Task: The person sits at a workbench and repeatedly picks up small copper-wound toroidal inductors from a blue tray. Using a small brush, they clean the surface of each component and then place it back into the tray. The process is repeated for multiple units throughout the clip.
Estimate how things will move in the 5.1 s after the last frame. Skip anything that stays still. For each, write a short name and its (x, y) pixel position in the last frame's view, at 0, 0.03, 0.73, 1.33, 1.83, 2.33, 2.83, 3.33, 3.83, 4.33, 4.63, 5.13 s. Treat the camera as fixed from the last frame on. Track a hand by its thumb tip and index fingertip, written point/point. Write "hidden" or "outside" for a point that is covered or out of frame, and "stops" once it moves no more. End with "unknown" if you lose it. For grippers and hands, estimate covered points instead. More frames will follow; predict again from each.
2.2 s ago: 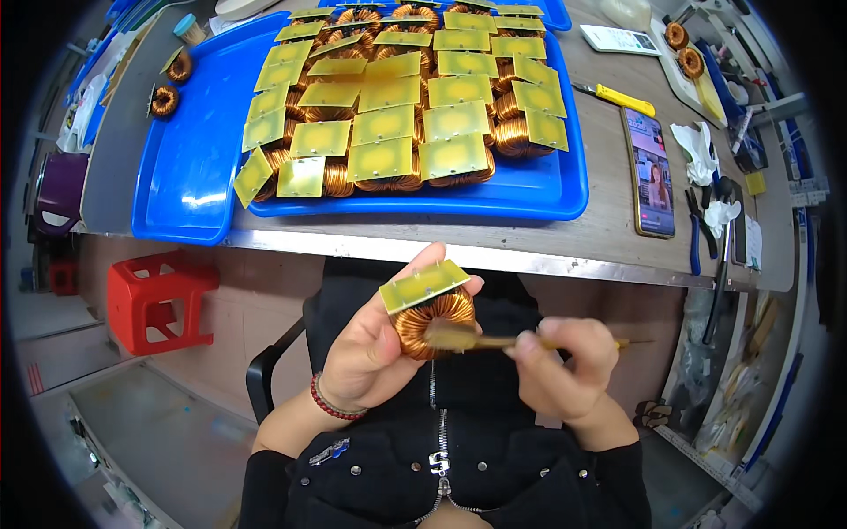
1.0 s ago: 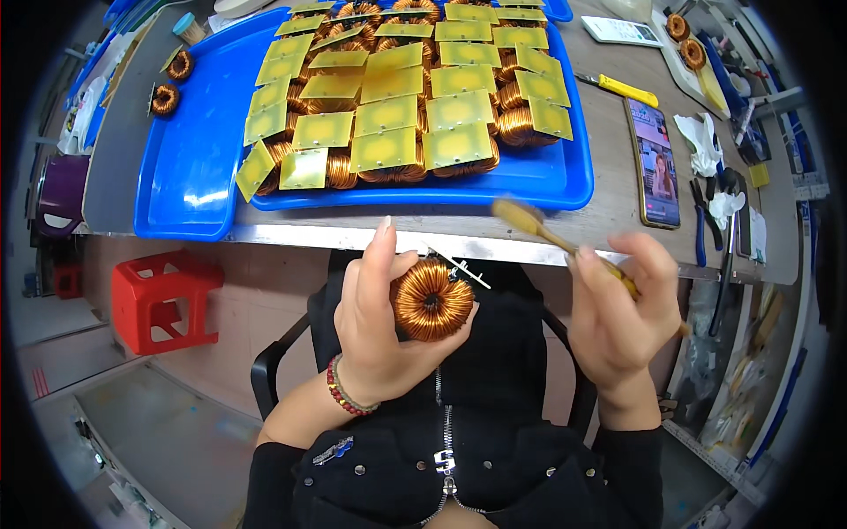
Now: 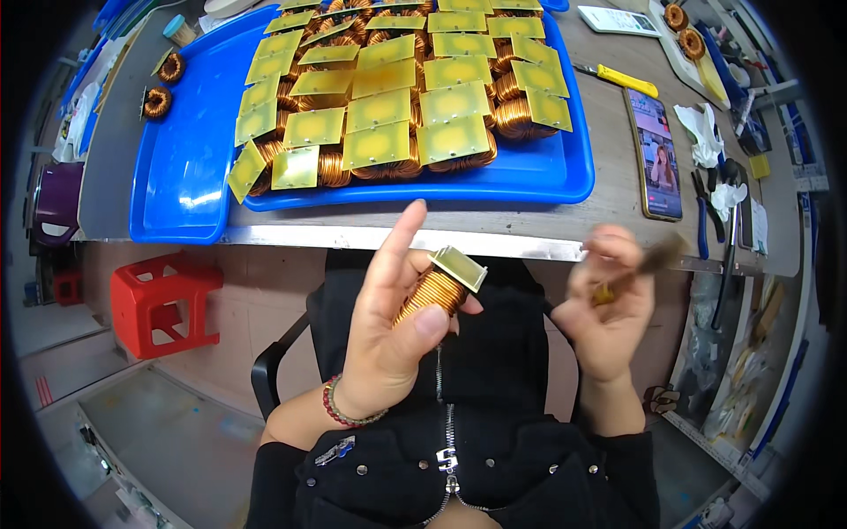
small yellow-handled brush: (622, 280) (621, 297) (554, 312) (557, 328) (582, 312) (619, 257) (569, 203) (624, 201) (560, 246) (543, 220) (539, 199) (553, 189)
copper toroidal inductor with yellow board: (437, 291) (442, 291) (481, 304) (485, 318) (504, 281) (583, 171) (527, 122) stops
copper toroidal inductor with yellow board: (155, 103) (155, 103) (155, 103) (155, 103) (155, 103) (155, 103) (154, 114) (137, 117) (410, 305) (435, 238) (431, 221) (495, 227)
left hand: (447, 316)/(408, 207) (442, 309)/(421, 210) (409, 264)/(457, 214) (462, 335)/(452, 209) (440, 263)/(452, 198) (512, 255)/(485, 145) (159, 111)/(122, 138) (145, 112)/(136, 110) (425, 307)/(395, 282) (459, 263)/(437, 211) (452, 241)/(431, 190) (502, 250)/(487, 200)
right hand: (540, 313)/(589, 246) (521, 327)/(581, 240) (456, 352)/(506, 248) (469, 370)/(519, 236) (483, 338)/(537, 237) (567, 211)/(603, 184) (532, 181)/(564, 147) (615, 198)/(632, 169) (559, 255)/(559, 238) (525, 194)/(529, 184) (531, 185)/(520, 168) (528, 170)/(534, 165)

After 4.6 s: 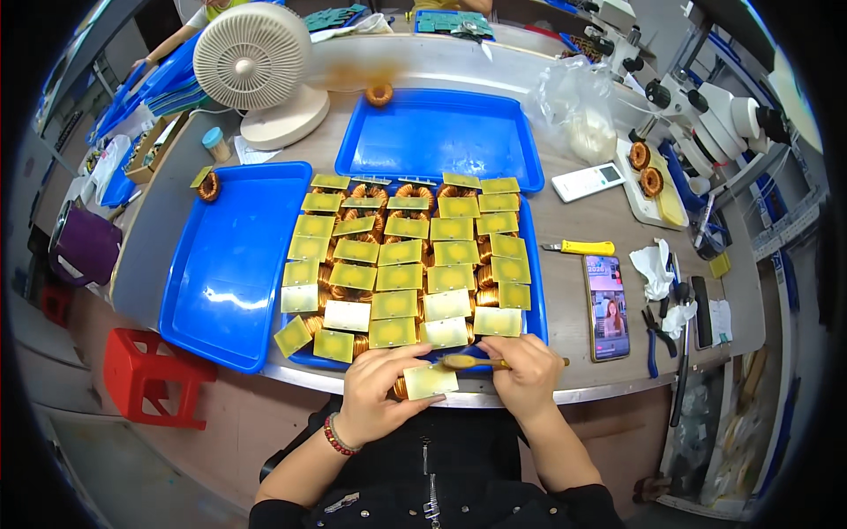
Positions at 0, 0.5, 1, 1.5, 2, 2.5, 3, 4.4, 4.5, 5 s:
small yellow-handled brush: (503, 362) (514, 354) (516, 355) (513, 360) (485, 401) (414, 364) (457, 379) (480, 478) (464, 484) (518, 393)
copper toroidal inductor with yellow board: (423, 384) (468, 386) (437, 401) (353, 367) (359, 365) (327, 374) (340, 402) (428, 437) (420, 436) (407, 429)
left hand: (438, 396)/(424, 364) (474, 400)/(464, 367) (447, 421)/(438, 383) (375, 384)/(356, 348) (376, 382)/(360, 339) (342, 388)/(325, 356) (363, 416)/(342, 389) (443, 468)/(418, 393) (426, 458)/(413, 388) (367, 411)/(419, 384)
right hand: (498, 352)/(490, 342) (496, 341)/(501, 337) (495, 341)/(500, 335) (494, 342)/(498, 337) (462, 379)/(456, 371) (404, 359)/(392, 344) (447, 383)/(453, 345) (432, 454)/(443, 435) (425, 460)/(432, 442) (523, 394)/(523, 389)

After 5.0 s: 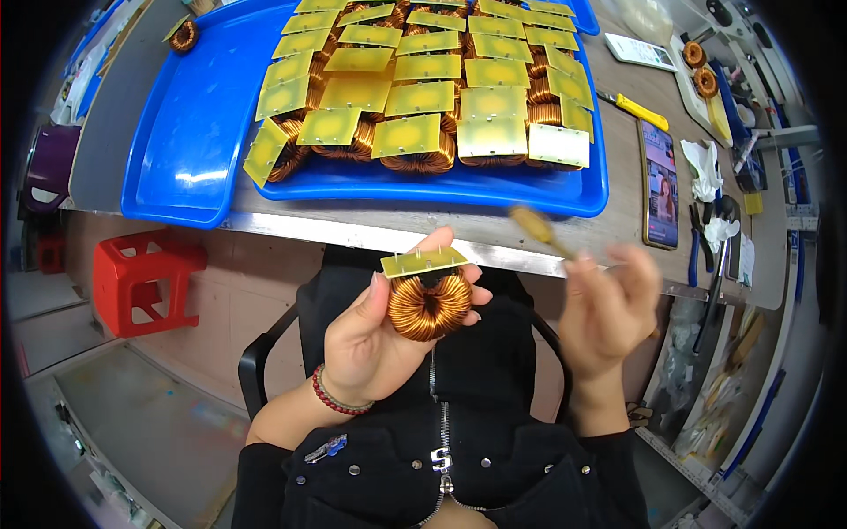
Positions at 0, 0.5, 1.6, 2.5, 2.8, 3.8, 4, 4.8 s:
small yellow-handled brush: (577, 261) (490, 375) (520, 353) (554, 349) (526, 372) (558, 365) (563, 340) (550, 360)
copper toroidal inductor with yellow board: (427, 296) (431, 294) (438, 294) (444, 300) (464, 320) (470, 323) (470, 303) (473, 290)
left hand: (371, 265)/(445, 233) (373, 258)/(451, 231) (401, 269)/(468, 244) (387, 265)/(457, 243) (405, 262)/(487, 276) (411, 320)/(476, 241) (416, 301)/(451, 215) (419, 254)/(477, 221)
right hand: (580, 264)/(586, 255) (476, 383)/(473, 374) (504, 346)/(510, 345) (556, 331)/(561, 331) (493, 396)/(503, 389) (551, 355)/(556, 352) (540, 335)/(552, 314) (547, 329)/(548, 331)

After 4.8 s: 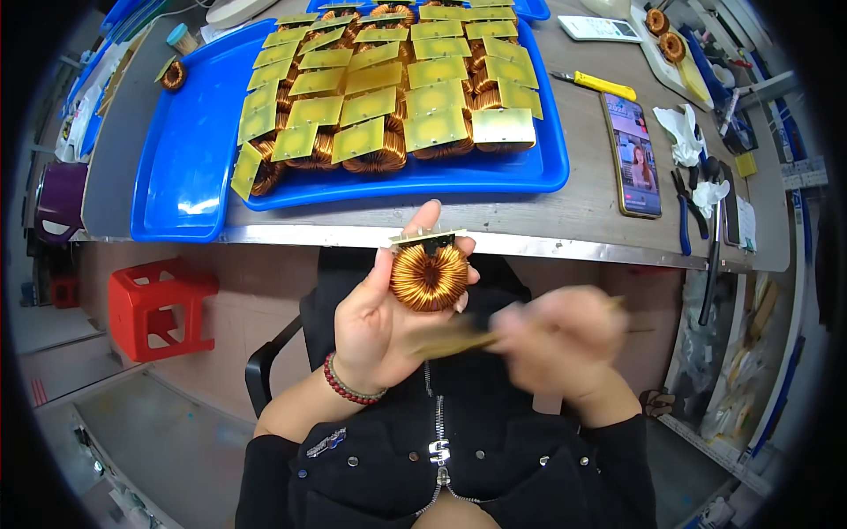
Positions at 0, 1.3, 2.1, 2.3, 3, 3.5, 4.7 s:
small yellow-handled brush: (516, 335) (552, 206) (618, 216) (531, 229) (542, 327) (457, 365) (508, 302)
copper toroidal inductor with yellow board: (429, 271) (519, 164) stops
copper toroidal inductor with yellow board: (172, 74) (172, 74) (137, 110) (165, 178) (389, 321) (399, 294) (395, 294)
left hand: (378, 245)/(435, 211) (197, 105)/(182, 93) (141, 117)/(126, 116) (180, 201)/(124, 183) (402, 342)/(330, 262) (410, 336)/(386, 233) (354, 300)/(396, 242)
right hand: (510, 304)/(509, 304) (539, 195)/(536, 158) (603, 230)/(616, 204) (522, 235)/(532, 216) (467, 361)/(492, 256) (419, 333)/(428, 292) (490, 312)/(511, 289)

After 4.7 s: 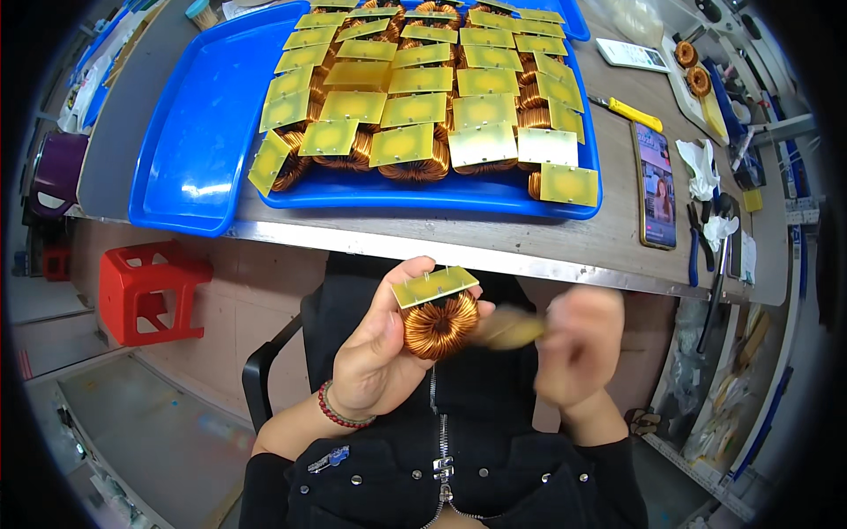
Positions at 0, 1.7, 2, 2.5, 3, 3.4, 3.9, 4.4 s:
small yellow-handled brush: (543, 327) (588, 318) (529, 412) (448, 393) (459, 395) (531, 352) (598, 286) (581, 283)
copper toroidal inductor with yellow board: (438, 315) (437, 316) (442, 321) (428, 309) (430, 312) (436, 309) (453, 309) (456, 300)
left hand: (391, 317)/(434, 256) (374, 312)/(428, 239) (373, 323)/(435, 247) (375, 344)/(397, 246) (385, 357)/(404, 250) (373, 311)/(415, 232) (404, 305)/(444, 240) (413, 289)/(444, 238)
right hand: (522, 335)/(548, 315) (564, 327)/(586, 303) (476, 398)/(497, 357) (437, 373)/(422, 351) (422, 368)/(430, 344) (495, 356)/(538, 332) (574, 287)/(600, 280) (565, 285)/(582, 278)

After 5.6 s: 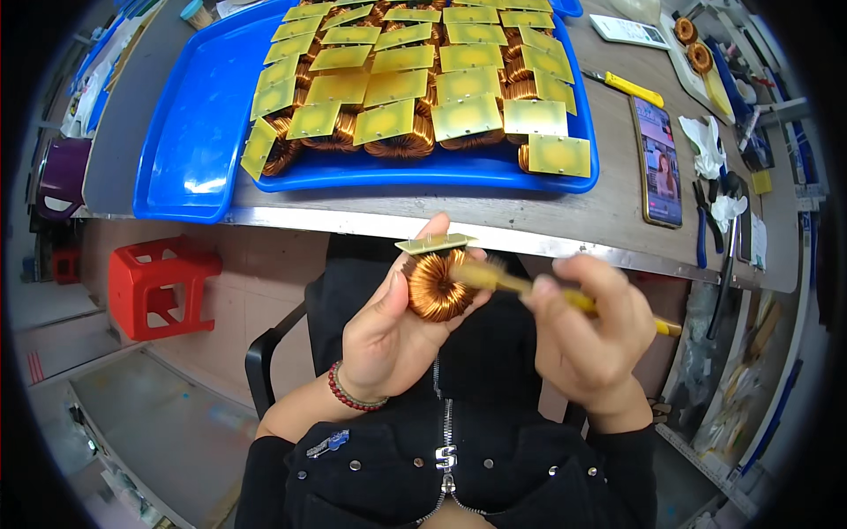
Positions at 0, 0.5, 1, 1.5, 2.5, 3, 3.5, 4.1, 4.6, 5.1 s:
small yellow-handled brush: (562, 296) (605, 303) (544, 305) (557, 294) (535, 306) (556, 286) (498, 321) (511, 306) (582, 255) (549, 208)
copper toroidal inductor with yellow board: (438, 279) (437, 283) (447, 288) (442, 291) (440, 288) (435, 296) (457, 295) (445, 324) (484, 171) (483, 167)
left hand: (396, 265)/(443, 220) (389, 274)/(437, 219) (419, 316)/(433, 227) (392, 295)/(448, 231) (389, 276)/(446, 225) (395, 271)/(438, 230) (408, 278)/(465, 261) (466, 340)/(427, 300) (459, 187)/(492, 140) (439, 135)/(495, 109)
right hand: (552, 292)/(554, 285) (555, 299)/(585, 286) (472, 304)/(511, 306) (489, 298)/(522, 286) (516, 299)/(524, 297) (536, 277)/(550, 271) (450, 360)/(483, 244) (482, 359)/(493, 261) (534, 221)/(572, 182) (517, 196)/(494, 165)

